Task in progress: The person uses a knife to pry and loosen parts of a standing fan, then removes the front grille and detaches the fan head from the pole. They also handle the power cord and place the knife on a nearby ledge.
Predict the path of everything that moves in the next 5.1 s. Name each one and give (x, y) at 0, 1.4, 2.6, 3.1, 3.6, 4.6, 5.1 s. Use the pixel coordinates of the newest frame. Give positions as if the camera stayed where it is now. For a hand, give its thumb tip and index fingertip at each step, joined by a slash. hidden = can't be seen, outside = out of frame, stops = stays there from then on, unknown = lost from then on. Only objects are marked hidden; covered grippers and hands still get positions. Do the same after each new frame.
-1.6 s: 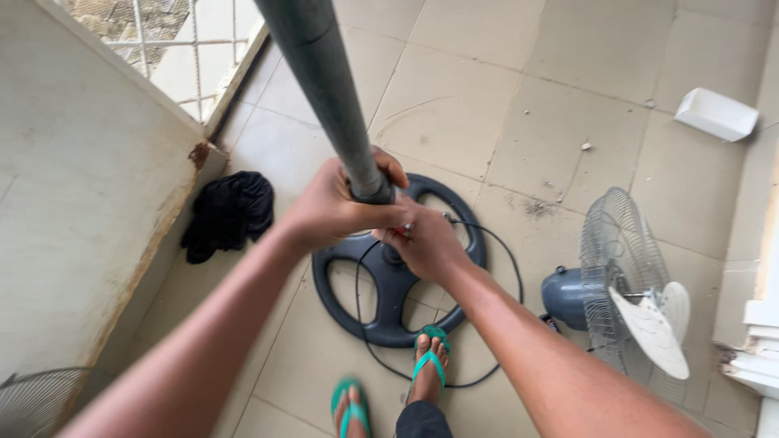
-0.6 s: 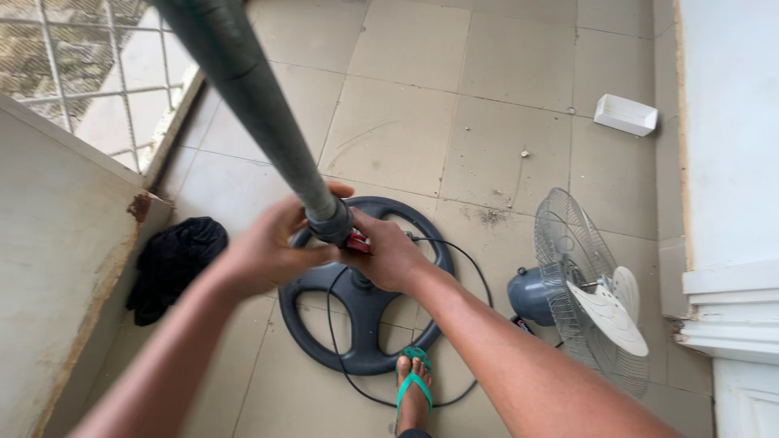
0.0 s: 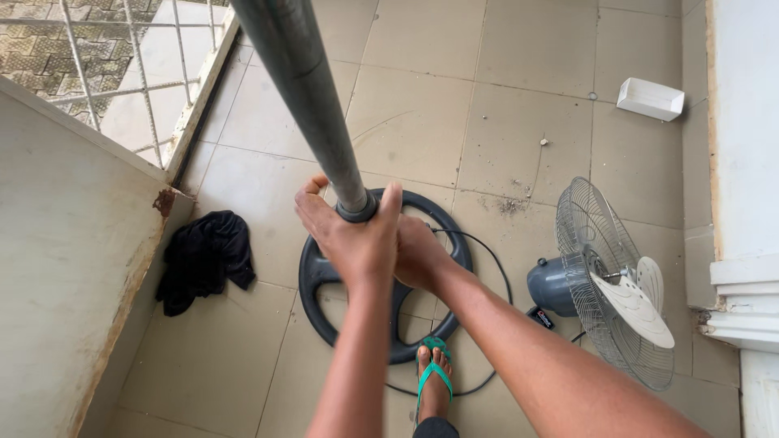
fan stand with pole and round base: (360, 213) (364, 215) (344, 263) (342, 244) (339, 208) (359, 254) (356, 237)
red-handled knife: hidden (386, 236) (361, 235) (355, 218) (353, 211) (387, 236) (384, 234)
left hand: (392, 194)/(335, 188) (376, 239)/(360, 190) (368, 249)/(338, 216) (358, 242)/(346, 217) (338, 213)/(331, 213) (365, 232)/(353, 203) (361, 218)/(348, 191)
right hand: (366, 250)/(364, 234) (365, 250)/(363, 216) (296, 226)/(317, 201) (320, 223)/(332, 199) (311, 213)/(322, 189) (364, 262)/(354, 201) (354, 251)/(358, 196)

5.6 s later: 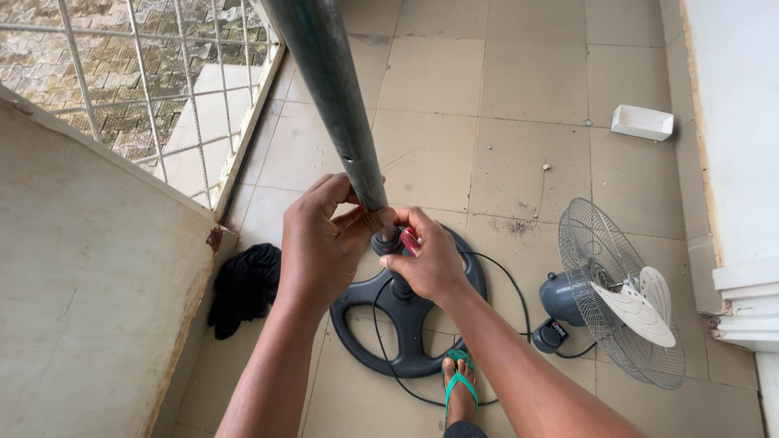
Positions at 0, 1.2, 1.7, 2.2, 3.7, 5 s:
fan stand with pole and round base: (388, 243) (378, 238) (385, 245) (380, 240) (394, 237) (360, 219)
red-handled knife: (410, 241) (391, 237) (404, 240) (396, 239) (405, 233) (479, 314)
left hand: (389, 214)/(380, 183) (368, 182)/(338, 143) (381, 225)/(369, 212) (380, 220)/(369, 211) (408, 202)/(378, 196) (354, 178)/(334, 180)
right hand: (382, 260)/(393, 222) (358, 254)/(375, 236) (374, 257)/(389, 225) (373, 257)/(377, 224) (372, 243)/(403, 223) (450, 275)/(450, 265)

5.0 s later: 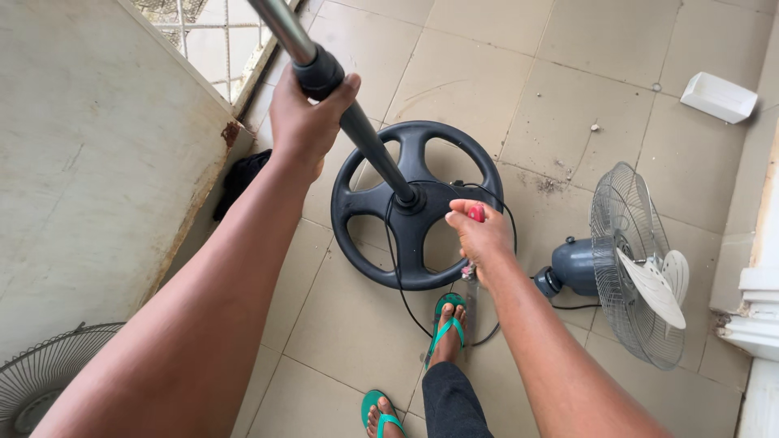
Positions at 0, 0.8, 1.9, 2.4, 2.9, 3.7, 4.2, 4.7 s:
fan stand with pole and round base: (365, 136) (333, 119) (332, 142) (339, 169) stops
red-handled knife: (471, 262) (434, 271) (444, 246) (417, 226) (448, 267) (400, 251) (399, 169) (382, 125)
black power cord with plug: (477, 343) (477, 343) (477, 343) (477, 343) (368, 257) (329, 237) (298, 154) (345, 49)
left hand: (359, 78)/(335, 77) (313, 66)/(288, 56) (324, 97)/(303, 79) (362, 195)/(357, 189) (381, 225)/(380, 223) (363, 229)/(374, 257) (289, 162)/(289, 175) (352, 107)/(358, 95)
right hand: (449, 214)/(452, 205) (408, 238)/(400, 216) (407, 209)/(405, 201) (398, 224)/(398, 219) (425, 238)/(432, 241) (365, 240)/(370, 249) (367, 140)/(369, 137) (353, 116)/(359, 100)

